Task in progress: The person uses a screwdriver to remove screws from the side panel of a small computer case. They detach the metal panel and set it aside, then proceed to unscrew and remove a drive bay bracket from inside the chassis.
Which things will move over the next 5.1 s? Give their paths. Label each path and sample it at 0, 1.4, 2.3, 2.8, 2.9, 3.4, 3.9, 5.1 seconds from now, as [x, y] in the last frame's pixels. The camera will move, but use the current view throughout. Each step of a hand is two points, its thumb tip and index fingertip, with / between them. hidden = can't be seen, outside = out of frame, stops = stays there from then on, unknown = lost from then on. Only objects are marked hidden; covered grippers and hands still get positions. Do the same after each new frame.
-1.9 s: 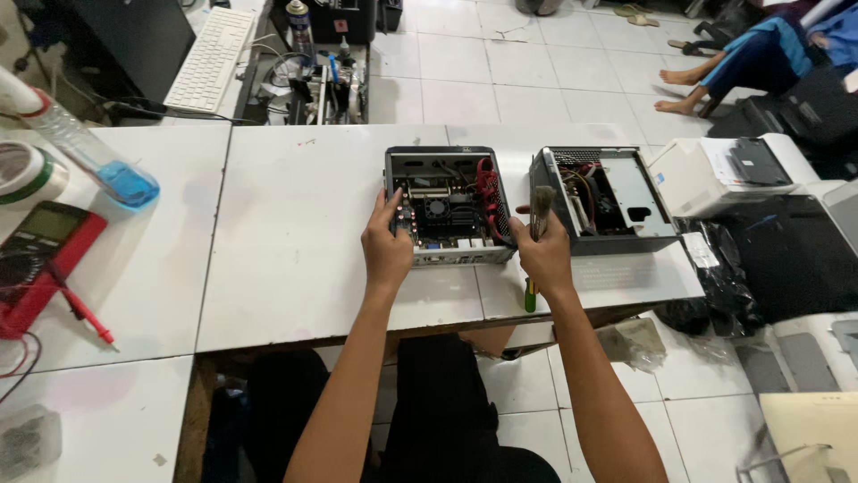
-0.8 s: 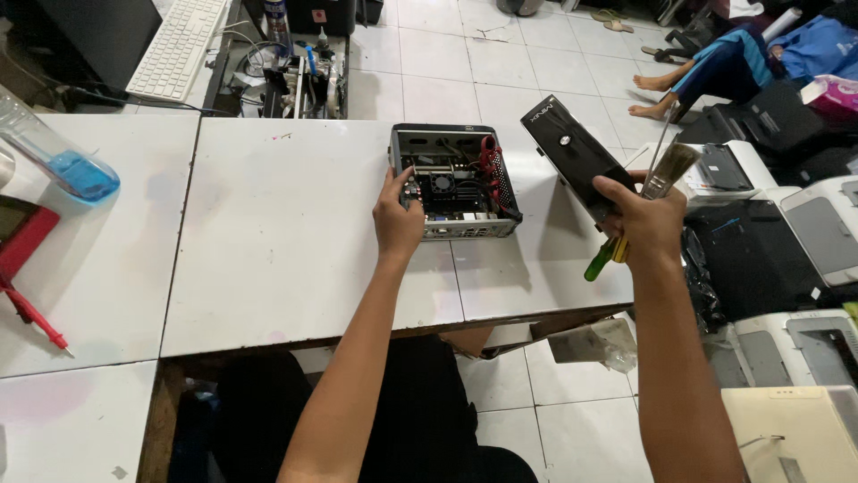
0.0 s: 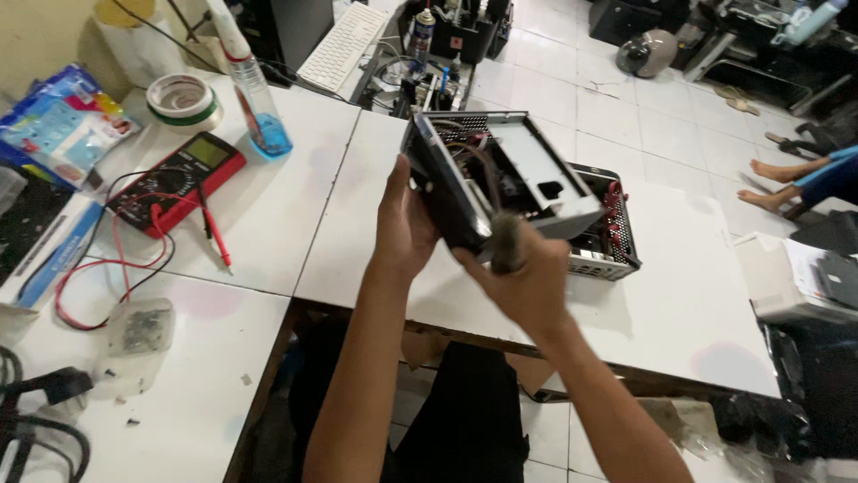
open black computer case with red cables: [593, 228] [593, 228] [682, 244] [688, 250] [689, 247] [691, 250] [679, 248] [679, 248]
open black computer case with silver drive bracket: [501, 181] [395, 218] [387, 218] [406, 214] [406, 214] [406, 214] [401, 215] [397, 216]
wooden-handled paintbrush: [507, 244] [476, 225] [487, 231] stops
green-handled screwdriver: hidden [487, 246] [488, 247] [488, 247] [488, 247] [488, 247] [488, 247] [518, 180]
left hand: [405, 158]/[436, 143] [354, 208]/[324, 171] [345, 200]/[329, 156] [598, 261]/[624, 239] [613, 271]/[655, 248] [585, 282]/[628, 256] [377, 182]/[380, 154] [385, 190]/[395, 173]
right hand: [457, 245]/[494, 239] [485, 216]/[491, 195] [630, 270]/[642, 277] [626, 271]/[641, 278] [627, 270]/[643, 278] [629, 266]/[651, 269] [536, 247]/[555, 221] [518, 172]/[518, 174]

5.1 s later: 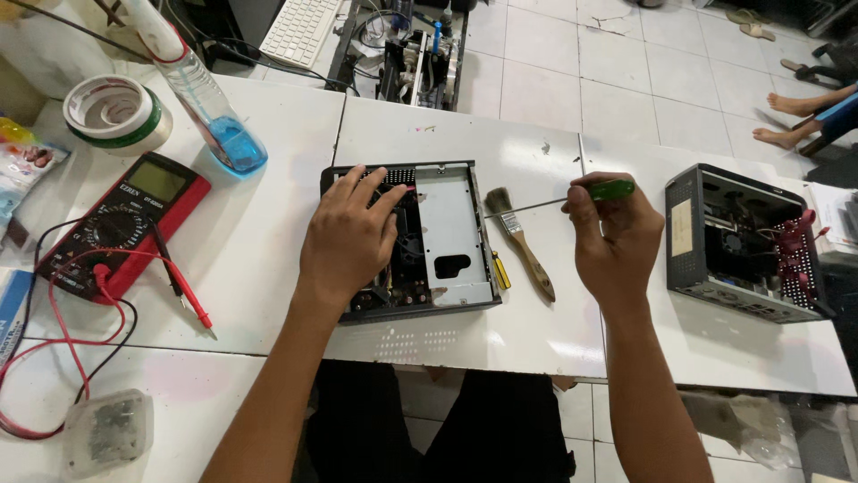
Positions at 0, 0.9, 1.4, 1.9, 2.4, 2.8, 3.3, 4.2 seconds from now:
green-handled screwdriver: [574, 197] [569, 138] [515, 108] [506, 98] [501, 95] [498, 94] [459, 104] [504, 77]
left hand: [391, 211]/[402, 187] [462, 255]/[449, 204] stops
right hand: [575, 188]/[573, 187] [586, 119]/[576, 126] [516, 87]/[521, 97] [506, 75]/[513, 92] [501, 73]/[509, 87] [497, 72]/[505, 85] [449, 93]/[472, 108] [505, 26]/[523, 42]

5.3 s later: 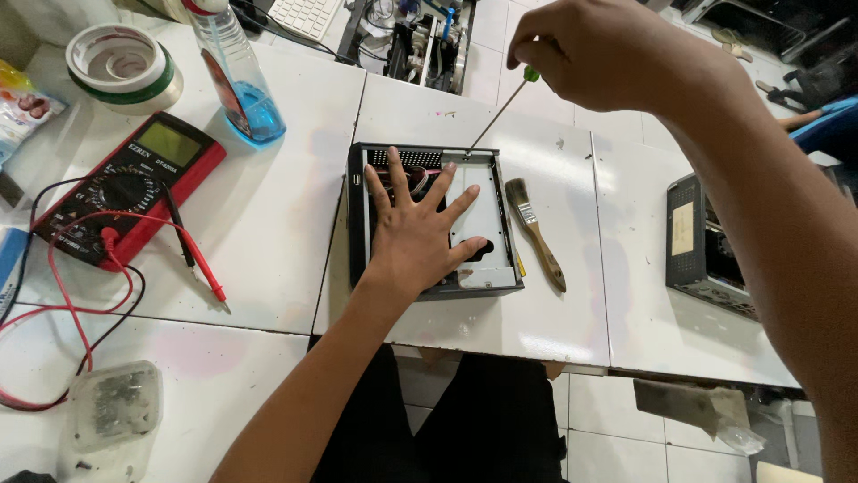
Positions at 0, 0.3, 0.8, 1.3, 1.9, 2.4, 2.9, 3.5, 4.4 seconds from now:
green-handled screwdriver: [527, 81] [530, 75] [508, 96] [542, 83] [536, 224] [538, 254] stops
yellow-handled screwdriver: [517, 254] [517, 254] [517, 254] [517, 254] [517, 254] [517, 254] [528, 261] [637, 173] [569, 122]
left hand: [487, 241]/[477, 186] [487, 242]/[478, 187] [487, 243]/[478, 188] [485, 242]/[476, 188] [471, 243]/[473, 189] [462, 249]/[474, 191] [465, 248]/[472, 191] [473, 246]/[476, 190] [476, 249]/[475, 190]
right hand: [535, 43]/[519, 65] [519, 34]/[531, 49] [508, 88]/[472, 87] [545, 59]/[495, 56] [530, 233]/[528, 214] [543, 256]/[542, 251] [527, 274]/[535, 264] [665, 169]/[655, 172] [587, 114]/[587, 118]

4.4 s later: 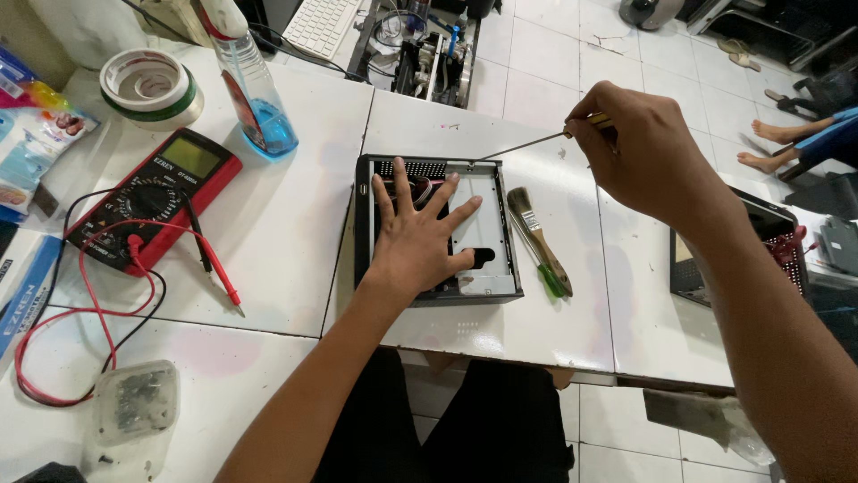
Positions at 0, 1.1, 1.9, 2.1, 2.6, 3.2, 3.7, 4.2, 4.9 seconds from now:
yellow-handled screwdriver: [563, 133] [523, 160] [519, 157] [521, 152] [524, 149] [516, 159] [538, 93] [536, 98] [522, 131]
right hand: [580, 125]/[580, 129] [532, 162]/[535, 159] [527, 157]/[533, 157] [530, 150]/[537, 150] [532, 148]/[537, 147] [524, 161]/[529, 159] [548, 51]/[568, 75] [544, 89]/[555, 99] [531, 134]/[521, 127]

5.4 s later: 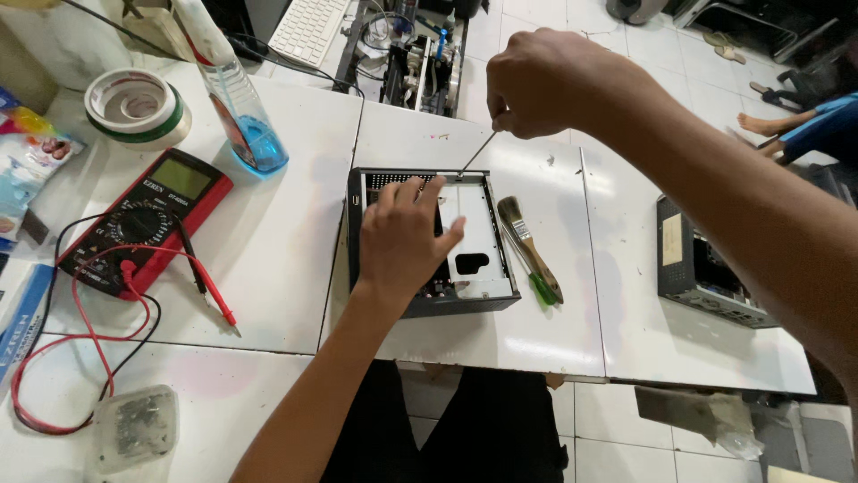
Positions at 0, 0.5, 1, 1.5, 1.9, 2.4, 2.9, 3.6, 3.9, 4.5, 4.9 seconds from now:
yellow-handled screwdriver: [495, 133] [496, 134] [493, 145] [500, 117] [494, 118] [482, 124] [508, 113] [505, 129] [509, 129] [512, 128] [498, 120]
left hand: [460, 220]/[438, 183] [451, 90]/[461, 84] [503, 156]/[505, 143] [502, 134]/[503, 130] [498, 134]/[499, 130] [473, 139]/[469, 154] [501, 144]/[504, 127] [498, 151]/[497, 138] [503, 154]/[497, 141] [499, 149]/[504, 145] [486, 147]/[495, 145]
right hand: [506, 121]/[503, 124] [531, 105]/[542, 119] [522, 118]/[536, 120] [453, 94]/[453, 80] [487, 4]/[524, 55] [508, 14]/[490, 65] [509, 79]/[520, 85] [516, 118]/[493, 114] [529, 125]/[503, 131] [513, 103]/[549, 123] [506, 114]/[518, 125]

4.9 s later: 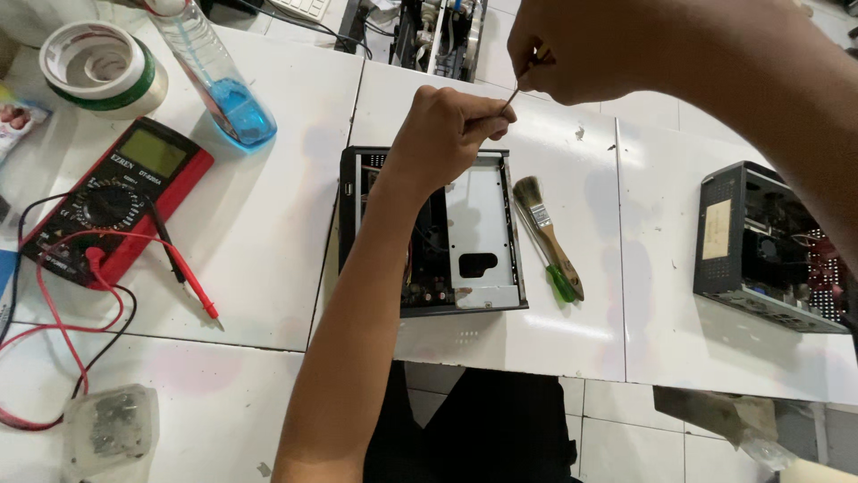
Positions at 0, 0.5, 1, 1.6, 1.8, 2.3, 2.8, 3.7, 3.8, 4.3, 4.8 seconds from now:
yellow-handled screwdriver: [517, 89] [525, 92] [537, 89] [520, 94] [523, 104] [605, 264] [601, 286] [596, 290] [595, 288] [557, 317] [540, 281]
left hand: [502, 122]/[513, 119] [527, 111]/[519, 107] [524, 112]/[509, 132] [513, 120]/[514, 121] [510, 131]/[514, 121] [498, 191]/[480, 149] [498, 192]/[475, 148] [500, 192]/[476, 146] [500, 191]/[476, 146] [501, 190]/[477, 145] [499, 180]/[493, 141]
right hand: [528, 81]/[543, 95] [531, 76]/[544, 88] [563, 69]/[580, 80] [525, 79]/[545, 88] [524, 79]/[558, 89] [623, 268]/[619, 261] [620, 288]/[615, 283] [613, 298]/[609, 287] [611, 293]/[608, 283] [590, 331]/[582, 318] [562, 259]/[613, 299]

